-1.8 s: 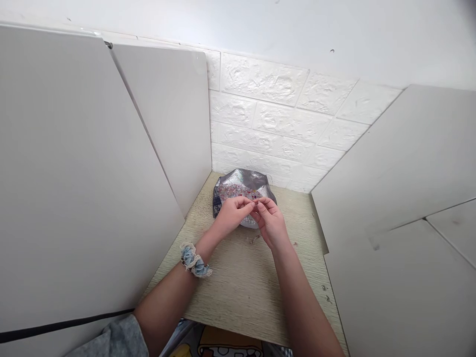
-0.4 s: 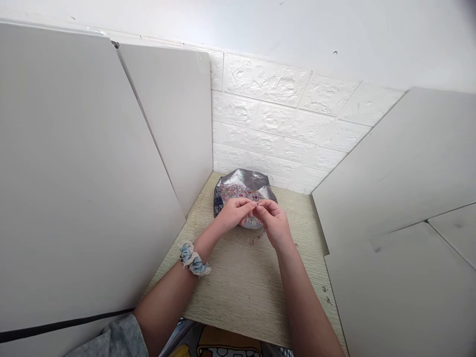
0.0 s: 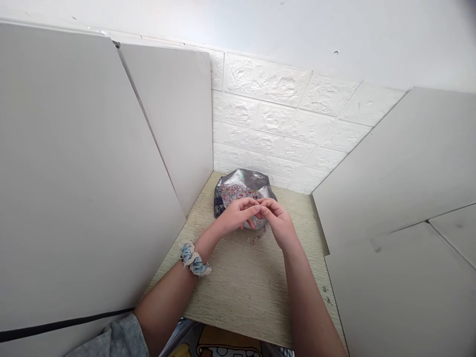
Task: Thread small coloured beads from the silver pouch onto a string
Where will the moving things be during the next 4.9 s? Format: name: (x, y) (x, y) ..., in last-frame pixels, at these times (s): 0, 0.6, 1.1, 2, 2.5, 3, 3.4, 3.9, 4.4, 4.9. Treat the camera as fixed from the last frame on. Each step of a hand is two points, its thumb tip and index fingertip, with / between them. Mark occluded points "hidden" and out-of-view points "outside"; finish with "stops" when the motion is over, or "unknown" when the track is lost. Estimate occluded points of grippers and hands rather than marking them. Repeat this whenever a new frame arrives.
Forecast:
right hand: (262, 207)/(260, 211) (265, 206)/(263, 207) (264, 212)/(255, 213) (260, 212)/(254, 210) (256, 214)/(253, 211) (257, 212)/(253, 212) (259, 203)/(256, 204) stops

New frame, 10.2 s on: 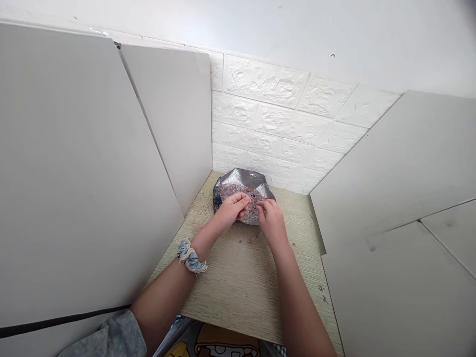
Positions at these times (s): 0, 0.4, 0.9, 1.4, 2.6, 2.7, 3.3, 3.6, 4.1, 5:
right hand: (260, 208)/(254, 207) (258, 217)/(251, 215) (257, 217)/(250, 214) (257, 217)/(251, 215) (249, 216)/(245, 216) (250, 211)/(246, 211) (257, 202)/(258, 202) stops

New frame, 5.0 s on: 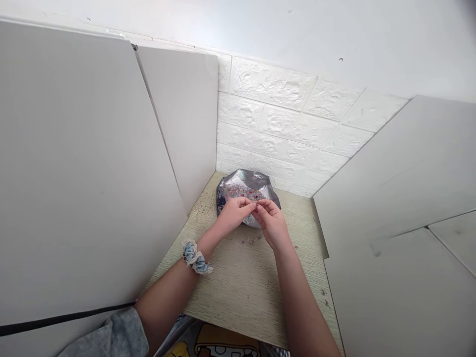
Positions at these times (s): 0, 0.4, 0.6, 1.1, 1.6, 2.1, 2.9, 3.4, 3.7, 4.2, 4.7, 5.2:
left hand: (257, 204)/(253, 212) (257, 205)/(253, 213) (256, 205)/(253, 212) (255, 206)/(251, 212) (257, 206)/(253, 213) (258, 206)/(255, 213) (257, 206)/(254, 213) (257, 203)/(258, 210) (261, 206)/(260, 212) (260, 207)/(260, 214) (258, 205)/(260, 204) (250, 195)/(250, 200)

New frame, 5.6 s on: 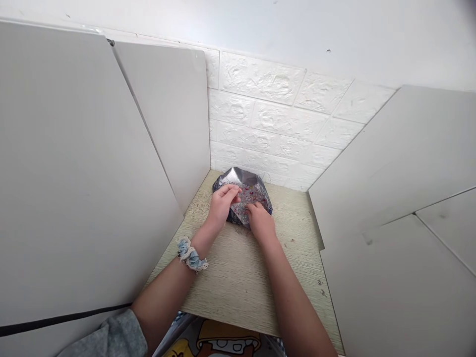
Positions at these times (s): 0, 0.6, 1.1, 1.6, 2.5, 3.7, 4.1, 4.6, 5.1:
thin string with small coloured beads: (242, 194) (243, 195) (243, 194) (244, 196) (252, 200) stops
left hand: (239, 189)/(240, 193) (240, 191)/(241, 196) (241, 192)/(242, 197) (242, 193)/(243, 198) (253, 201)/(252, 207) (254, 203)/(254, 211) (255, 200)/(250, 213) (253, 199)/(248, 212) (252, 201)/(251, 209)
right hand: (250, 211)/(245, 210) (252, 213)/(248, 217) (254, 213)/(247, 211) (246, 215)/(242, 215) (259, 198)/(259, 198) (254, 204)/(255, 204) (255, 203)/(257, 207) stops

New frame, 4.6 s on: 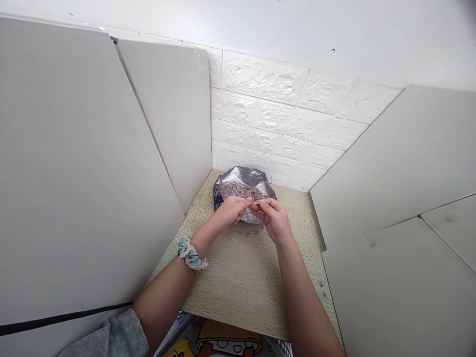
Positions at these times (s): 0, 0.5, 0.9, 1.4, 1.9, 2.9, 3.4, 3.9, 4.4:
left hand: (255, 199)/(250, 212) (254, 201)/(253, 209) (253, 205)/(259, 213) (249, 201)/(262, 209) (250, 201)/(262, 209) (251, 201)/(251, 187) (242, 197)/(247, 195) (239, 191)/(247, 195) (241, 190)/(250, 192)
right hand: (260, 202)/(260, 205) (260, 202)/(259, 207) (266, 198)/(266, 204) (271, 197)/(270, 202) (272, 198)/(270, 202) (270, 198)/(269, 195) (239, 217)/(238, 216) (244, 223)/(240, 229) (232, 227)/(232, 222)

